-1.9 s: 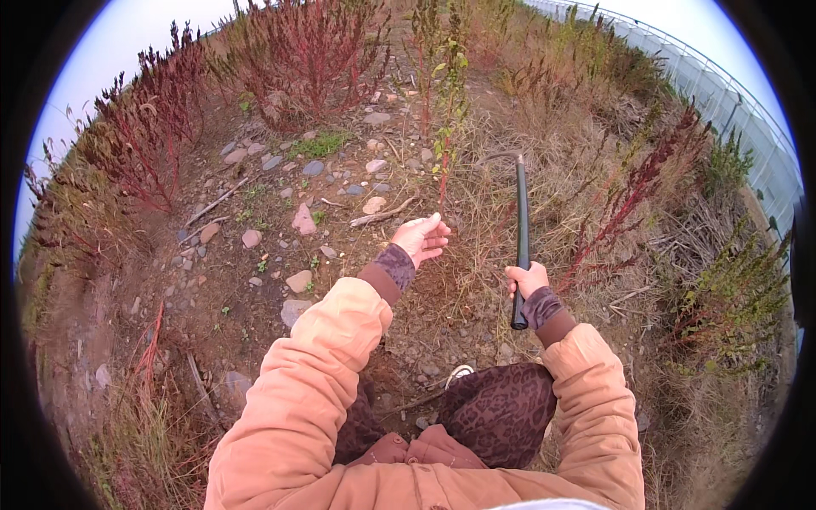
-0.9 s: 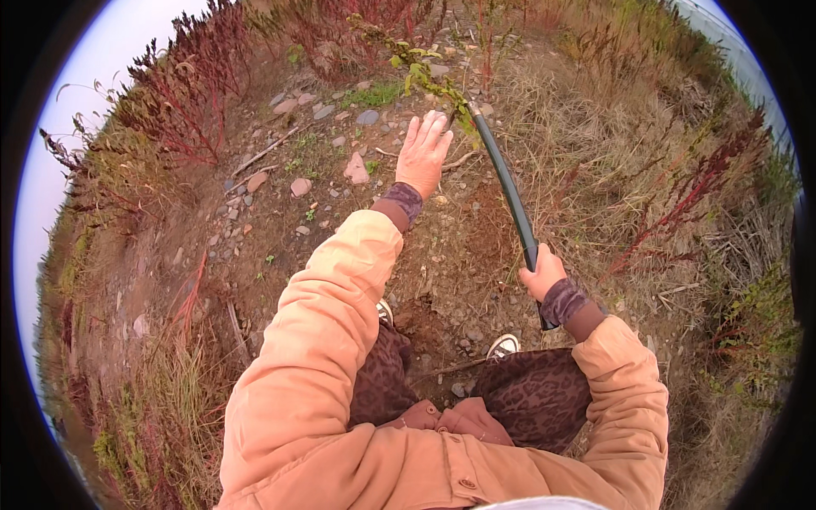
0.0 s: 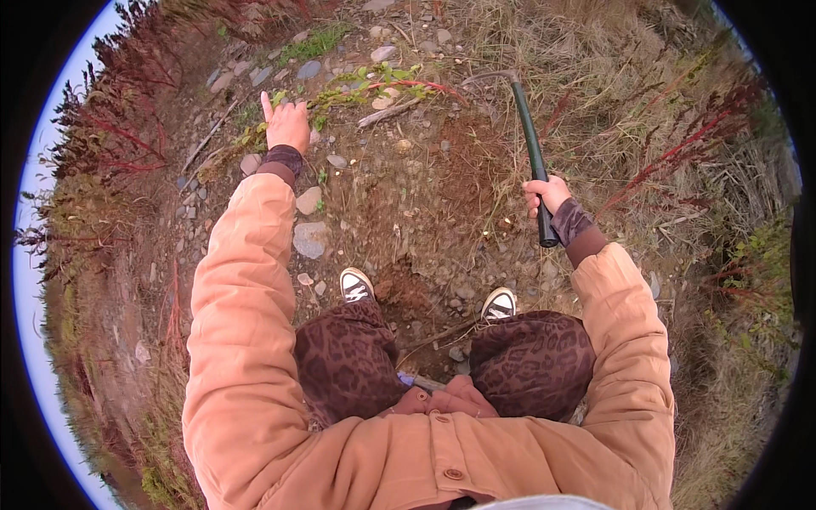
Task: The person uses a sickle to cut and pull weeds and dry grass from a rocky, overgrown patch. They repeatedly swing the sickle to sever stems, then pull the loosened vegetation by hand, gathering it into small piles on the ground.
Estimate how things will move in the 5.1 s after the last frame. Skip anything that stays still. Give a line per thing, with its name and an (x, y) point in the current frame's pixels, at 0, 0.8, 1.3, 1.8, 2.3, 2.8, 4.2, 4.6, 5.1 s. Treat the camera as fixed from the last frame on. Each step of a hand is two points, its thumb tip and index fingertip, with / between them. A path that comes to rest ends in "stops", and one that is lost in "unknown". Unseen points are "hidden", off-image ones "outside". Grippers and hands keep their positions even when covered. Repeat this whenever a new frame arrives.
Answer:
green-handled sickle: (532, 143) (567, 242) (543, 211) (527, 179) (553, 268) (529, 178) (549, 221) (560, 226) (562, 280)
leafy green weed with red stem: (370, 87) (361, 155) (274, 211) (206, 385) hidden hidden hidden hidden hidden
left hand: (299, 110)/(301, 113) (292, 174)/(289, 173) (226, 314)/(223, 311) (203, 461)/(199, 470) (283, 243)/(265, 216) (479, 270)/(479, 258) (460, 276)/(464, 264) (464, 273)/(469, 263) (464, 266)/(467, 258)
right hand: (522, 181)/(527, 185) (563, 316)/(571, 311) (553, 295)/(564, 284) (555, 245)/(560, 241) (563, 377)/(577, 365) (549, 244)/(554, 237) (540, 292)/(556, 283) (541, 303)/(556, 296) (542, 358)/(552, 351)

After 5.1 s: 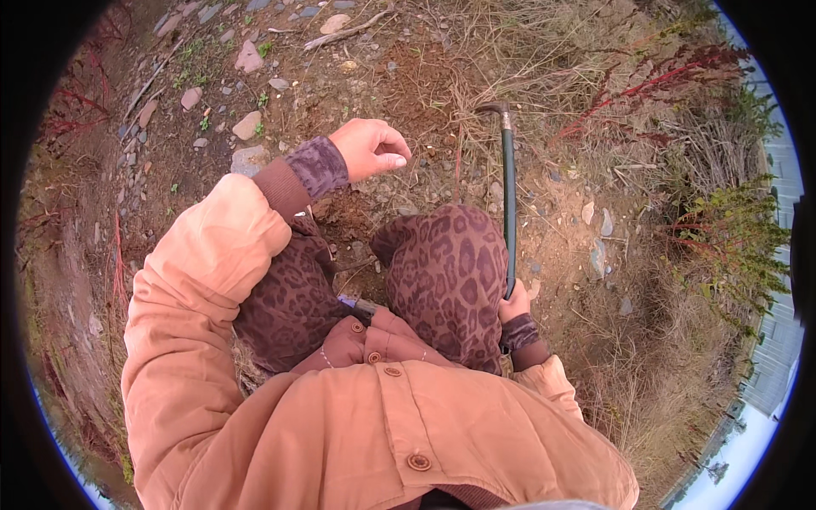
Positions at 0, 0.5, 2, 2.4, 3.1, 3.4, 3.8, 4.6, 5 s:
green-handled sickle: (510, 198) (500, 139) (503, 183) (497, 179) (535, 181) (512, 122) (498, 147) (500, 144) (501, 185)
thin red weed stalk with seed head: (459, 159) hidden (468, 149) (436, 90) (398, 90) (370, 71) (333, 58) (335, 80) (339, 86)
left hand: (401, 163)/(405, 157) (383, 153)/(385, 144) (462, 139)/(480, 137) (423, 86)/(418, 84) (366, 68)/(363, 80) (325, 51)/(320, 65) (295, 39)/(296, 55) (306, 61)/(305, 76) (315, 65)/(309, 79)
right hand: (490, 278)/(501, 273) (482, 197)/(495, 196) (497, 277)/(508, 273) (480, 256)/(490, 250) (519, 272)/(528, 265) (505, 202)/(513, 198) (491, 226)/(503, 220) (478, 206)/(487, 204) (490, 264)/(497, 260)

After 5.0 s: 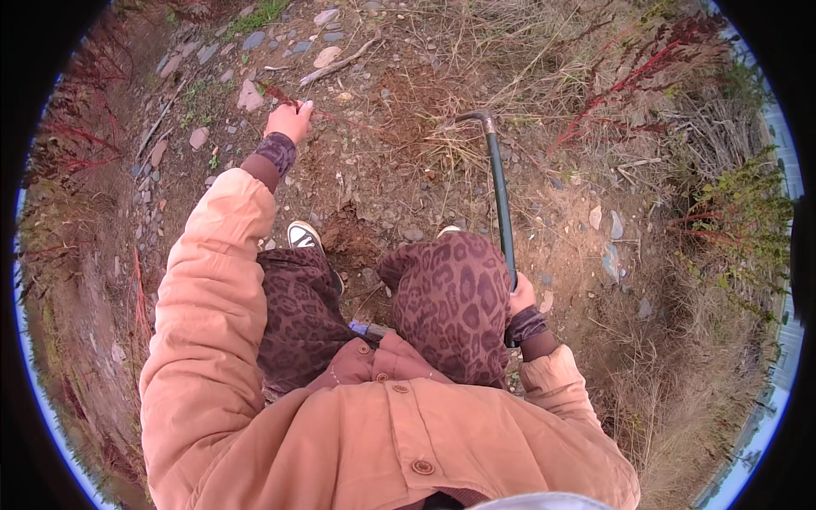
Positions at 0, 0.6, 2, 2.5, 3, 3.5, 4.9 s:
green-handled sickle: (501, 201) (468, 190) (487, 183) (505, 148) (517, 183) (488, 164) (516, 193)
thin red weed stalk with seed head: (334, 120) (341, 126) (481, 80) (427, 59) (390, 54) (390, 47) (459, 192)
left hand: (309, 102)/(306, 117) (313, 103)/(304, 110) (429, 118)/(423, 91) (396, 98)/(392, 100) (373, 91)/(368, 95) (360, 96)/(355, 98) (376, 151)/(379, 150)
right hand: (497, 281)/(504, 276) (481, 269)/(485, 263) (504, 280)/(512, 269) (503, 231)/(509, 223) (523, 306)/(530, 295) (502, 252)/(505, 242) (498, 260)/(503, 254)

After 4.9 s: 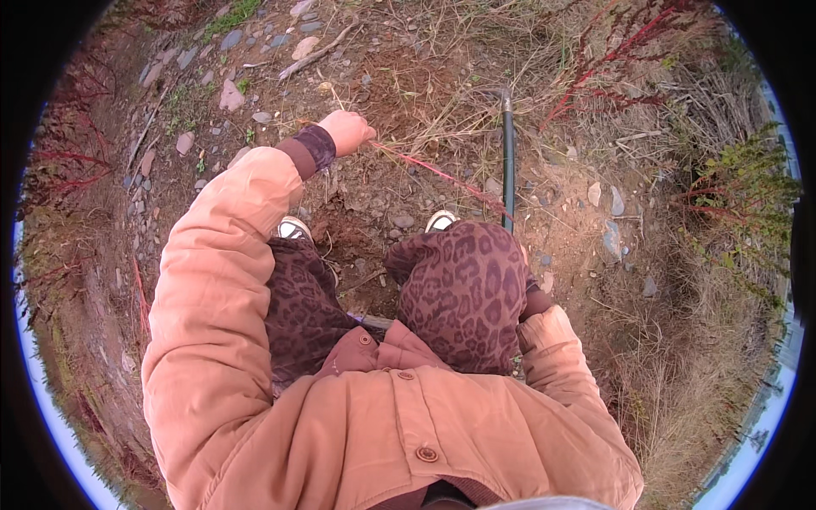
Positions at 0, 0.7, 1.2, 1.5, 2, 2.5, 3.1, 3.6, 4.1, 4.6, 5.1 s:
green-handled sickle: (509, 172) (508, 173) (513, 160) (449, 107) (372, 162) stops
thin red weed stalk with seed head: (446, 176) (422, 177) (436, 165) (406, 182) (347, 158) (364, 143) (369, 141) (372, 136) (337, 65) (273, 52) (152, 47)
bunch of long dry grass: hidden hidden hidden (503, 102) (503, 102) (503, 102) (503, 108) (501, 110) (499, 110) (528, 71) (232, 52)
left hand: (357, 140)/(360, 138) (355, 149)/(358, 149) (353, 137)/(357, 136) (354, 144)/(357, 144) (282, 157)/(282, 154) (290, 159)/(293, 154) (295, 160)/(295, 157) (298, 154)/(295, 152) (291, 115)/(287, 112) (282, 65)/(279, 76) (240, 67)/(252, 64)
right hand: (494, 243)/(498, 237) (502, 251)/(507, 245) (504, 257)/(520, 254) (465, 201)/(479, 188) (401, 204)/(413, 197) (482, 152)/(497, 114) (497, 132)/(498, 127) (476, 130)/(488, 131) (499, 121)/(494, 132) (534, 83)/(526, 107) (240, 63)/(260, 67)

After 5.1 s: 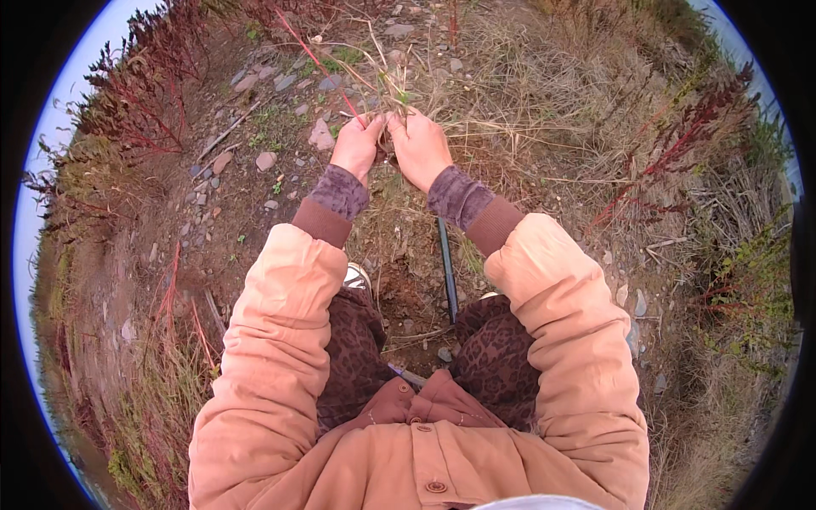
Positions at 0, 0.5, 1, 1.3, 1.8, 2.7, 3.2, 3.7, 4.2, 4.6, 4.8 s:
green-handled sickle: (446, 261) (446, 261) (446, 261) (446, 261) (446, 261) (448, 248) (436, 216) (435, 221) (433, 218) (444, 193) (493, 187)
thin red weed stalk with seed head: (312, 57) (337, 91) (151, 173) (89, 270) (120, 509) hidden hidden hidden hidden hidden hidden
bunch of long dry grass: (402, 105) (379, 142) (266, 147) (180, 197) (102, 381) hidden hidden hidden hidden hidden hidden
left hand: (380, 116)/(390, 118) (388, 132)/(396, 137) (226, 139)/(237, 137) (132, 212)/(143, 201) (128, 414)/(121, 407) (445, 194)/(447, 163) (483, 280)/(499, 238) (489, 289)/(507, 250) (481, 282)/(498, 248) (475, 252)/(483, 222) (469, 249)/(474, 231)
right hand: (392, 114)/(401, 124) (384, 171)/(392, 156) (428, 183)/(426, 163) (449, 208)/(453, 198) (461, 234)/(463, 224) (448, 304)/(460, 299) (440, 311)/(450, 308) (439, 322)/(445, 320) (438, 315)/(443, 315) (413, 257)/(411, 259) (450, 238)/(450, 239)

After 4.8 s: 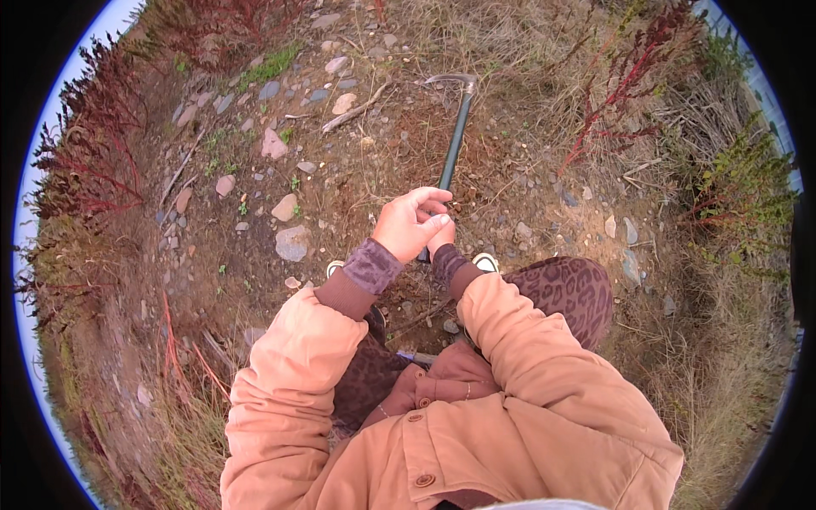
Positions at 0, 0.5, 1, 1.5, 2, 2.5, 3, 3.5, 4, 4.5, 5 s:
green-handled sickle: (454, 150) (498, 155) (482, 174) (475, 173) (451, 160) (473, 177) (466, 168) (464, 166) (463, 126) (463, 134) (453, 149)
left hand: (445, 219)/(446, 199) (438, 226)/(438, 228) (439, 227)/(436, 226) (431, 227)/(428, 224) (427, 220)/(422, 219) (423, 220)/(415, 220) (426, 222)/(419, 219) (435, 222)/(428, 216) (444, 223)/(435, 211) (453, 222)/(447, 208) (462, 228)/(461, 213)
right hand: (424, 212)/(424, 213) (465, 190)/(467, 193) (448, 222)/(450, 224) (438, 215)/(440, 219) (422, 217)/(426, 221) (440, 223)/(442, 228) (435, 216)/(437, 219) (429, 207)/(431, 214) (448, 169)/(448, 173) (444, 162)/(453, 167) (428, 189)/(439, 195)

